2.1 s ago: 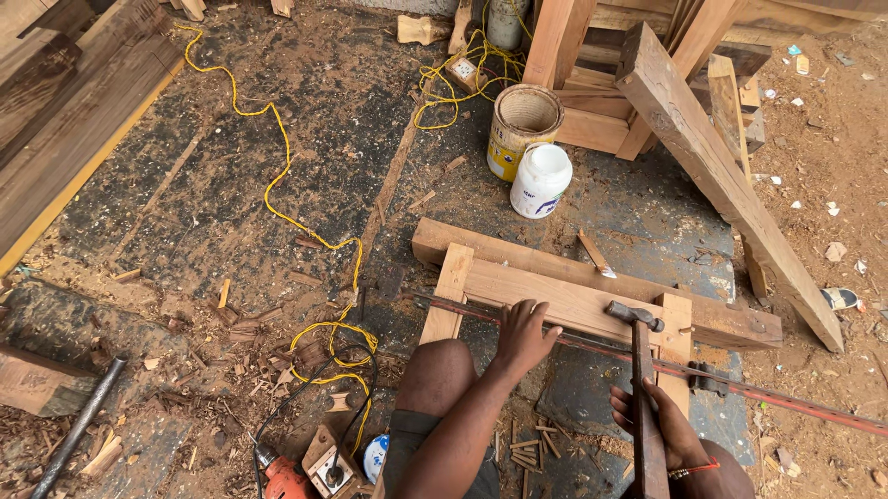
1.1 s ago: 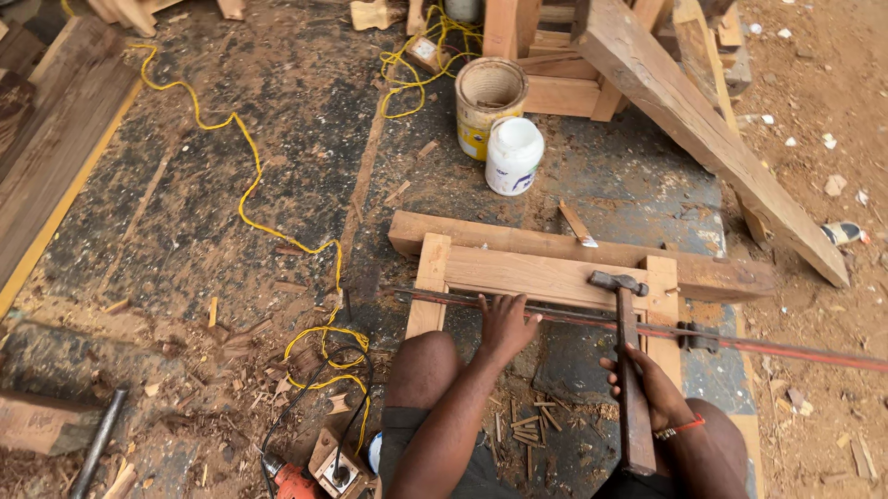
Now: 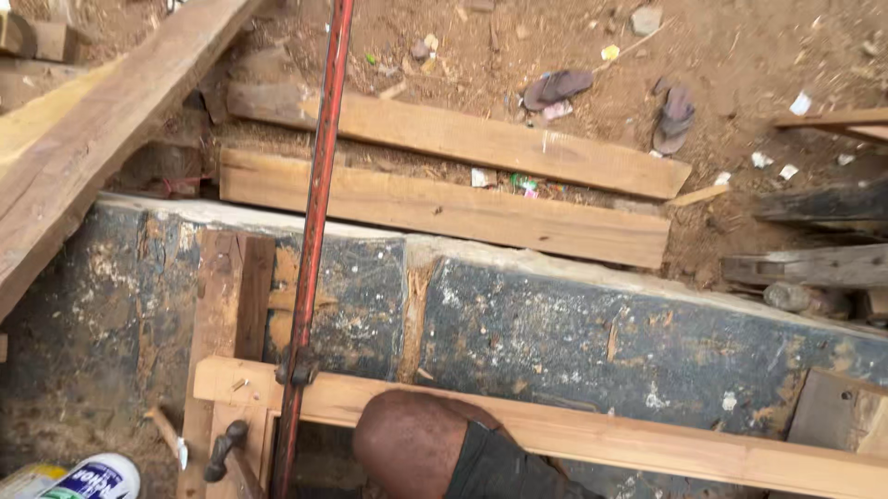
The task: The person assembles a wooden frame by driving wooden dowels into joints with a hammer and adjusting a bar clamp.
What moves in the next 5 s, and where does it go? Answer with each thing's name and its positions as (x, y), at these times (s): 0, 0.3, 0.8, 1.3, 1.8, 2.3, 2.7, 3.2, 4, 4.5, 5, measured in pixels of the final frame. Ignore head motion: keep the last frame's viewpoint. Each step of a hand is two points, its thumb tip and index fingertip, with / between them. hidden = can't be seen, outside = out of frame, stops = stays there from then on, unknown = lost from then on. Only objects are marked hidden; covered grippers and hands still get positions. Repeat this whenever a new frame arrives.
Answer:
wooden-handled hammer: (239, 469) (245, 475) outside outside (227, 403) (234, 390) (237, 398) (248, 381) (216, 366) (210, 374) (237, 391)
left hand: (257, 452)/(261, 480) (249, 479)/outside outside outside outside outside outside outside outside stops
right hand: (245, 468)/(259, 447) outside/(259, 477) outside/(239, 466) outside (290, 412)/(235, 395) (288, 406)/(243, 379) (291, 401)/(233, 392) (299, 389)/(245, 374) (279, 406)/(230, 402) (283, 410)/(225, 401) (283, 388)/(227, 372)

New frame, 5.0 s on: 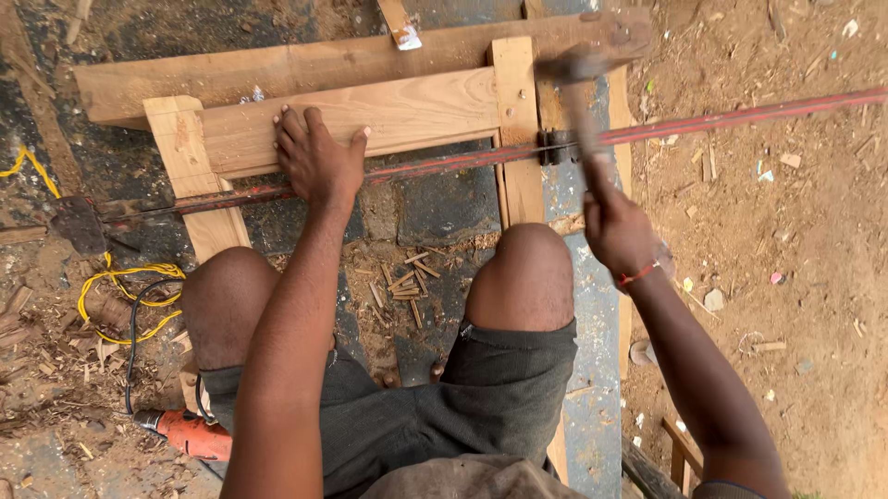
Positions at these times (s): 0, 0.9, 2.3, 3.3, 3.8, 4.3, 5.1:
wooden-handled hammer: (588, 146) (551, 255) (292, 208) (380, 247) (345, 303) (330, 333) (338, 313)
left hand: (367, 137)/(310, 113) (383, 148)/(359, 128) (307, 176)/(296, 137) (314, 244)/(316, 172) (234, 237)/(240, 220) (168, 269)/(198, 279) (108, 238)/(120, 206)
right hand: (604, 187)/(631, 140) (542, 268)/(539, 248) (519, 96)/(530, 98) (428, 275)/(395, 278) (385, 317)/(365, 318) (361, 358)/(361, 326) (349, 365)/(364, 318)

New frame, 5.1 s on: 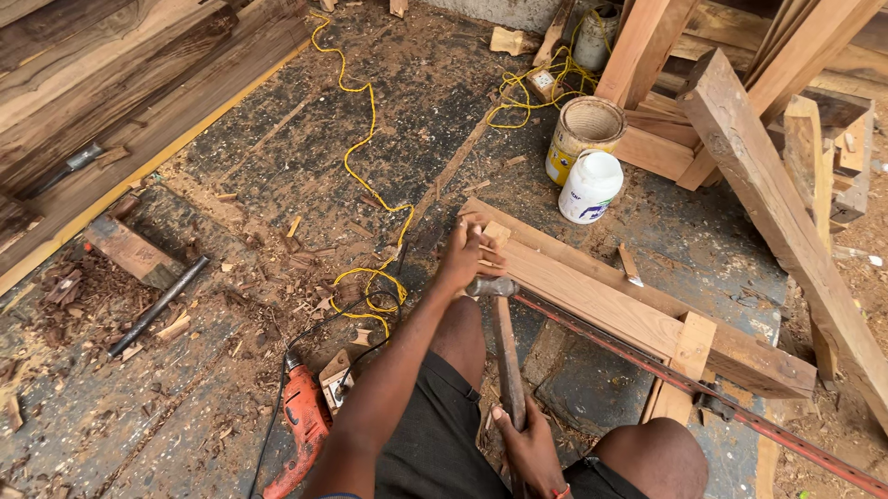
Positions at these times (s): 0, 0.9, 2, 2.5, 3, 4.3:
wooden-handled hammer: (509, 371) (519, 382) (537, 371) stops
left hand: (479, 234)/(487, 230) (500, 241)/(513, 260) (523, 268)/(531, 258) (521, 263)/(529, 260) (536, 271)/(544, 260) (534, 267)/(543, 256)
right hand: (494, 407)/(513, 397) (499, 402)/(509, 399) (521, 395)/(522, 398) (518, 398)/(523, 405) (529, 391)/(522, 397) (522, 396)/(522, 402)

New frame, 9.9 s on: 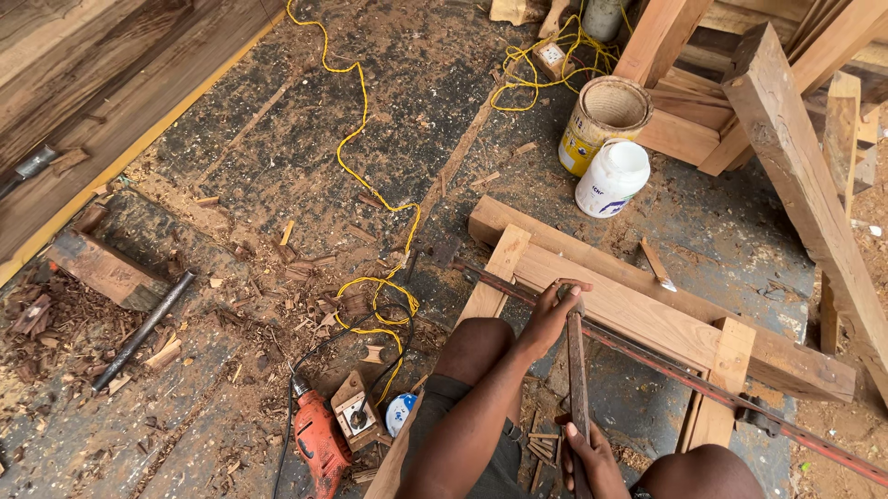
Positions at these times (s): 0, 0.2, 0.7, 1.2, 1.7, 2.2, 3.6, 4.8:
wooden-handled hammer: (577, 385) (577, 385) (572, 392) (591, 404) (600, 418) (587, 433) (566, 362) (569, 359)
long red bar clamp: (680, 378) (680, 378) (680, 378) (680, 378) (680, 378) (680, 378) (605, 331) (599, 321)
left hand: (574, 290)/(584, 285) (577, 291)/(584, 293) (554, 274)/(567, 295) (586, 288)/(594, 297) (525, 265)/(539, 283) (421, 262)/(411, 251) (405, 263)/(404, 267) (439, 171)/(445, 176)
right hand: (567, 422)/(556, 421) (568, 421)/(554, 422) (559, 420)/(552, 424) (587, 413)/(571, 423) (588, 435)/(582, 432) (576, 423)/(577, 425) (560, 374)/(568, 379) (565, 366)/(573, 371)

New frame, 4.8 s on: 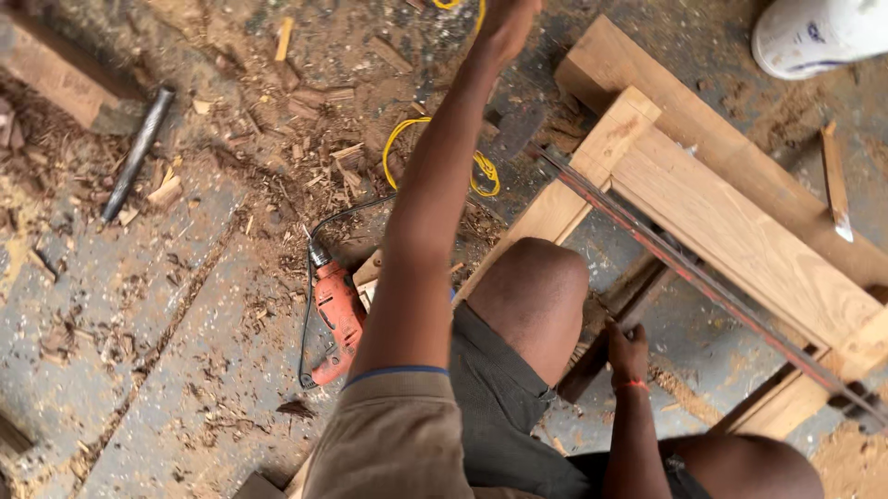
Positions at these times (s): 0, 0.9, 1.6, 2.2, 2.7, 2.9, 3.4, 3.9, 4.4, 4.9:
wooden-handled hammer: (622, 322) (607, 342) (620, 329) (617, 328) (630, 354) stops
long red bar clamp: (680, 263) (688, 296) (710, 311) (705, 318) (722, 350) (747, 363) (739, 362) (736, 364) (727, 358) (732, 352)
wooden glue stick: (835, 180) (835, 180) (835, 180) (835, 180) (835, 180) (835, 180) (839, 215) outside outside outside
left hand: outside (304, 152)/(304, 135) (490, 106)/(486, 117) (443, 107)/(482, 116) (494, 97)/(472, 128) (559, 120)/(534, 107) (573, 139)/(550, 129) (581, 140)/(560, 133) (577, 144)/(555, 133) (583, 149)/(553, 128)
right hand: (613, 318)/(619, 319) (596, 335)/(604, 346) (600, 333)/(613, 341) (605, 335)/(640, 337) outside/(870, 462) outside (836, 226)/(866, 227) outside outside outside

